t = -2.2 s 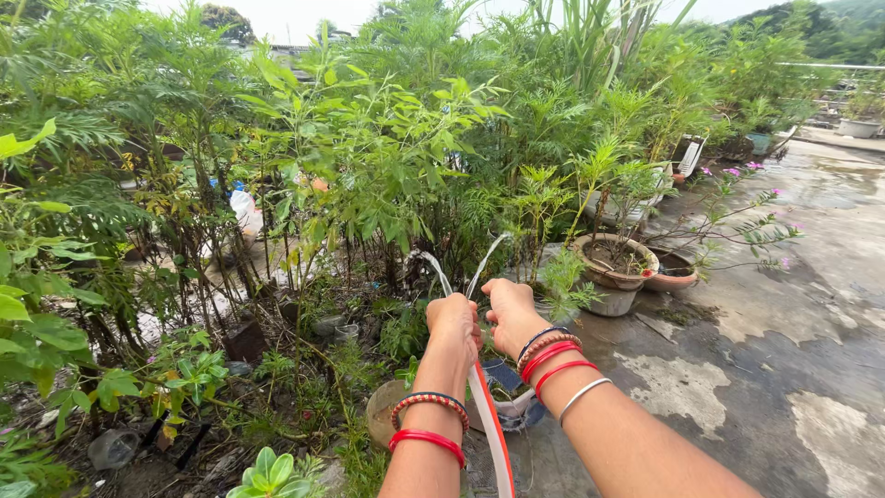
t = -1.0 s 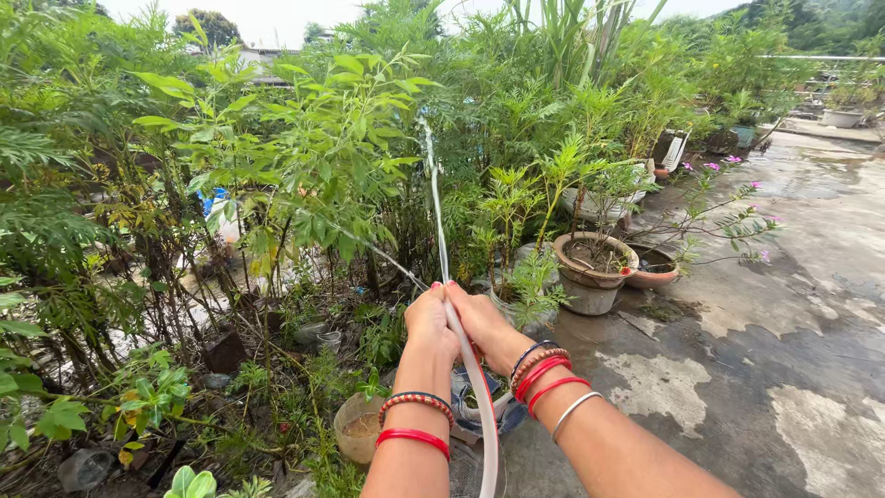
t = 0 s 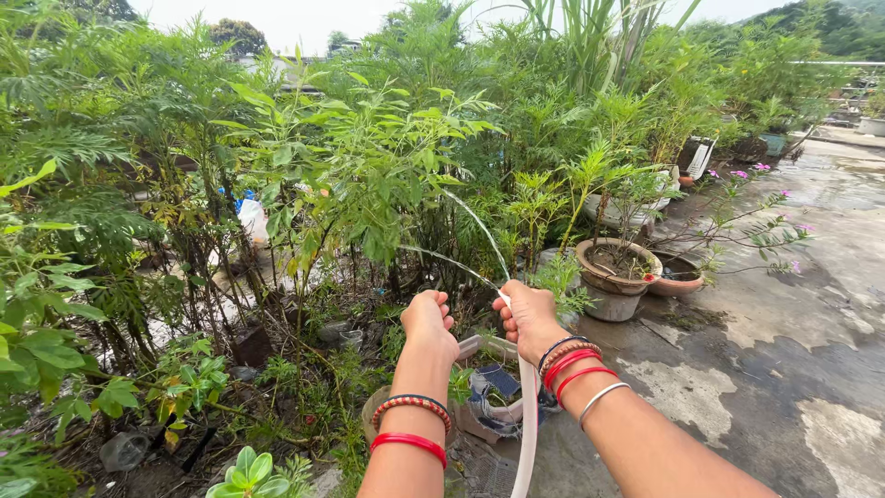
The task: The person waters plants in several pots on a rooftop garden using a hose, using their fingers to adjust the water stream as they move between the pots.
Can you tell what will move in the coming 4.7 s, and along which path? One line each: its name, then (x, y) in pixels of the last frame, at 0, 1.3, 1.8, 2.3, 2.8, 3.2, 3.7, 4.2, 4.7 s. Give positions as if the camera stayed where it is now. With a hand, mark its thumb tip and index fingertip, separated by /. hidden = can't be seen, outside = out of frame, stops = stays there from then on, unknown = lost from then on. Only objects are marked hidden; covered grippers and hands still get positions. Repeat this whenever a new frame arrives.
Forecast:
white garden hose with red stripe: (530, 401) (524, 388) (534, 386) (528, 385) (533, 376) (530, 376) (524, 377) (523, 375) (522, 369)
right hand: (504, 289)/(500, 303) (535, 249)/(527, 265) (501, 266)/(501, 283) (510, 263)/(509, 279) (539, 249)/(533, 265) (514, 248)/(512, 268) (513, 248)/(503, 260) (514, 247)/(504, 257) (511, 235)/(498, 242)

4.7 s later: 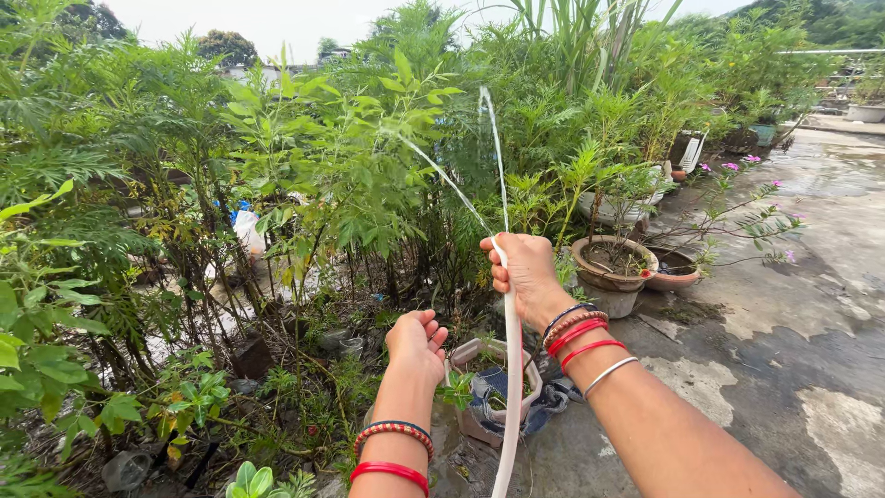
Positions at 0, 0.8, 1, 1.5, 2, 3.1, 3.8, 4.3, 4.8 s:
white garden hose with red stripe: (514, 371) (487, 386) (493, 412) (495, 463) (492, 452) (495, 448) stops
left hand: (421, 311)/(433, 309) (403, 282)/(408, 287) (401, 258)/(410, 271) (410, 247)/(442, 248) (420, 248)/(440, 251) (413, 261)/(428, 266) (406, 268)/(424, 272) (406, 275)/(432, 274) (402, 288)/(426, 284)
right hand: (497, 237)/(485, 244) (446, 241)/(438, 251) (443, 245)/(435, 261) (426, 249)/(431, 266) (431, 249)/(430, 267) (419, 264)/(414, 284) (417, 265)/(411, 290) (417, 266)/(422, 291) (408, 281)/(409, 301)

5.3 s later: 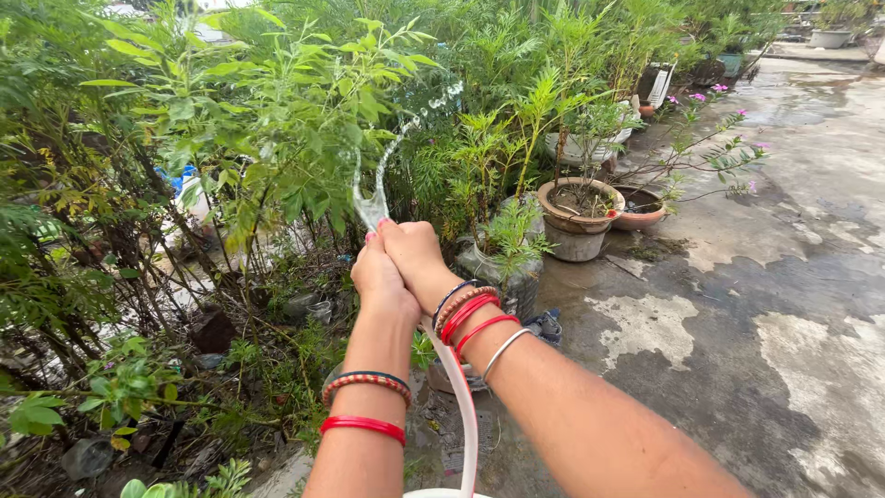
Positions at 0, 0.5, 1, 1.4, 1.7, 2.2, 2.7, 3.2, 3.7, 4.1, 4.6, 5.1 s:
white garden hose with red stripe: (462, 390) (460, 391) (458, 392) (459, 391) (457, 395) (456, 393) (464, 375) (468, 372) (476, 370) stops
left hand: (373, 229)/(394, 229) (345, 255)/(367, 249) (345, 248)/(373, 247) (355, 240)/(392, 235) (372, 237)/(399, 234) (377, 233)/(401, 234) (353, 252)/(378, 256) (332, 270)/(354, 271) (310, 276)/(319, 266) (305, 277)/(311, 265) (306, 277)/(312, 268) (307, 281)/(317, 271)
right hand: (384, 223)/(385, 246) (357, 246)/(360, 267) (367, 247)/(368, 258) (380, 234)/(377, 253) (392, 227)/(392, 247) (399, 224)/(396, 244) (429, 213)/(420, 232) (368, 254)/(370, 274) (366, 273)/(374, 292) (369, 286)/(382, 301) (367, 284)/(378, 299) (373, 266)/(380, 282)

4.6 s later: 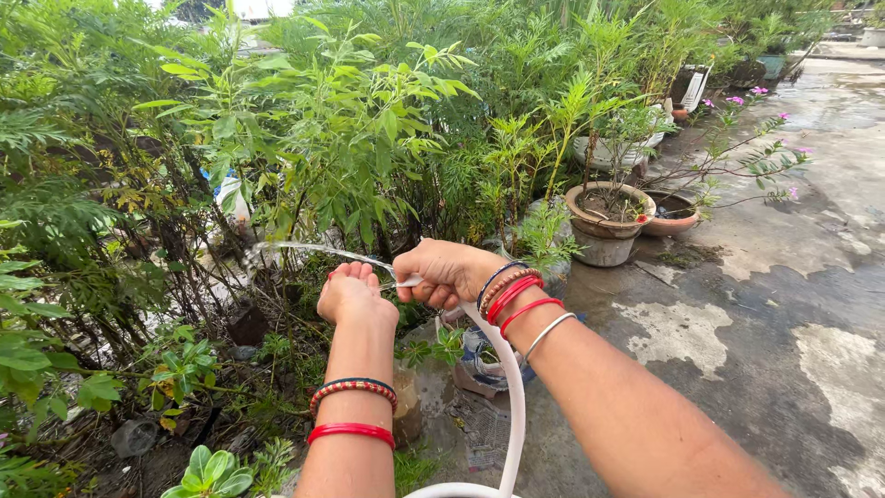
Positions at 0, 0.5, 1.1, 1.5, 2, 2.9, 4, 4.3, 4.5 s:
white garden hose with red stripe: (513, 371) (509, 371) (514, 372) (509, 374) (492, 370) (492, 365) (465, 367) (448, 381) (446, 379)
left hand: (341, 274)/(346, 265) (341, 278)/(351, 267) (346, 282)/(351, 274) (345, 282)/(349, 274) (345, 277)/(352, 269) (350, 271)/(359, 264) (382, 225)/(410, 231) (372, 225)/(389, 243) (376, 229)/(391, 244)
right hand: (399, 281)/(410, 296) (405, 264)/(412, 280) (406, 272)/(414, 286) (397, 285)/(407, 300) (443, 218)/(438, 237) (433, 227)/(431, 243) (401, 211)/(392, 228) (427, 198)/(417, 216) (435, 199)/(420, 221)

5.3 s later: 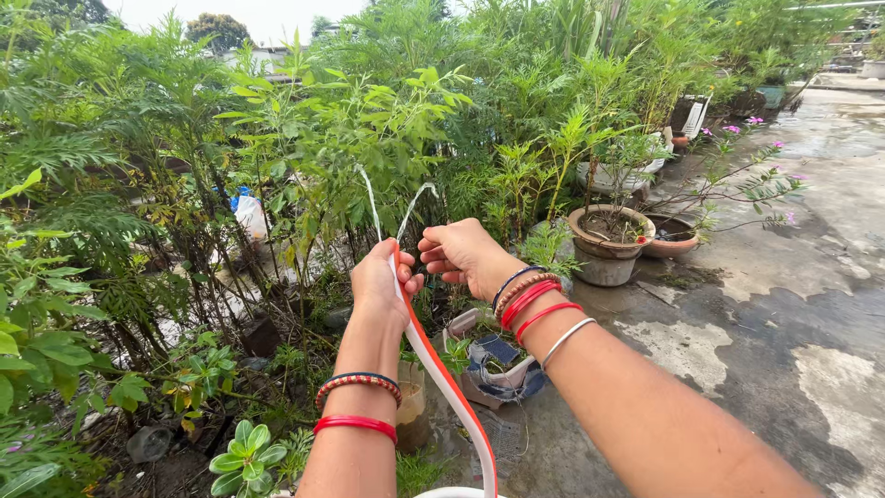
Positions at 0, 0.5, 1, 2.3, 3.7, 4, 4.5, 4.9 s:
white garden hose with red stripe: (445, 382) (446, 381) (456, 393) (468, 391) (453, 391) (450, 390) (450, 387) (424, 387)
left hand: (389, 238)/(401, 256) (394, 238)/(399, 252) (401, 243)/(402, 260) (425, 255)/(428, 268) (377, 266)/(385, 278) (361, 271)/(377, 283) (353, 274)/(369, 281) (308, 288)/(325, 294)
right hand: (427, 232)/(425, 247) (402, 246)/(407, 278) (406, 245)/(410, 282) (432, 267)/(435, 295) (423, 256)/(422, 275) (419, 257)/(419, 276) (414, 259)/(413, 280) (413, 264)/(413, 284)

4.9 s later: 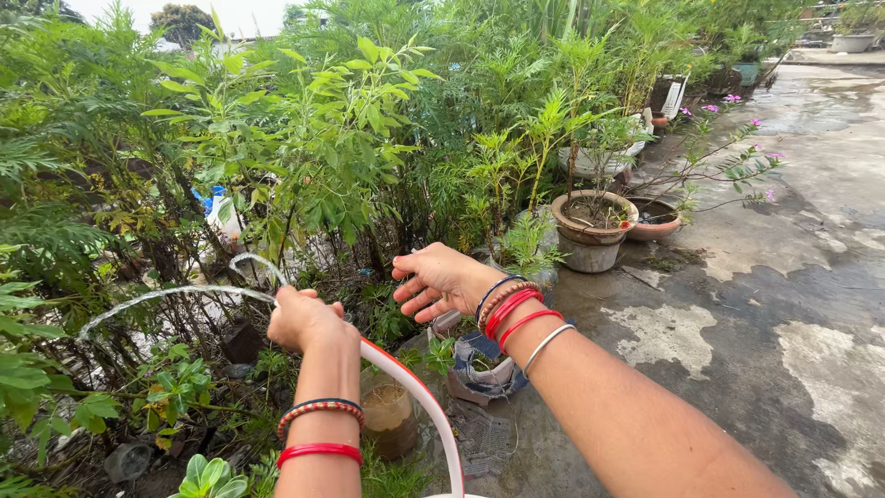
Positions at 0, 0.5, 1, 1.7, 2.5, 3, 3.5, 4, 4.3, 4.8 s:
white garden hose with red stripe: (412, 383) (399, 393) (434, 405) (438, 399) (465, 425) (467, 428) (481, 424) (465, 429) (469, 428) (461, 432)
left hand: (288, 289)/(306, 293) (250, 314)/(267, 318) (329, 272)/(340, 289) (308, 278)/(341, 284) (257, 293)/(281, 292) (258, 299)/(283, 295) (357, 270)/(353, 289) (395, 251)/(401, 265) (369, 262)/(345, 289) (378, 251)/(399, 268)
right hand: (396, 259)/(396, 279) (391, 267)/(392, 287) (354, 269)/(355, 289) (323, 288)/(324, 317) (360, 264)/(362, 283) (325, 300)/(331, 315) (358, 296)/(364, 309) (393, 256)/(389, 275) (362, 275)/(367, 292) (381, 256)/(385, 272)

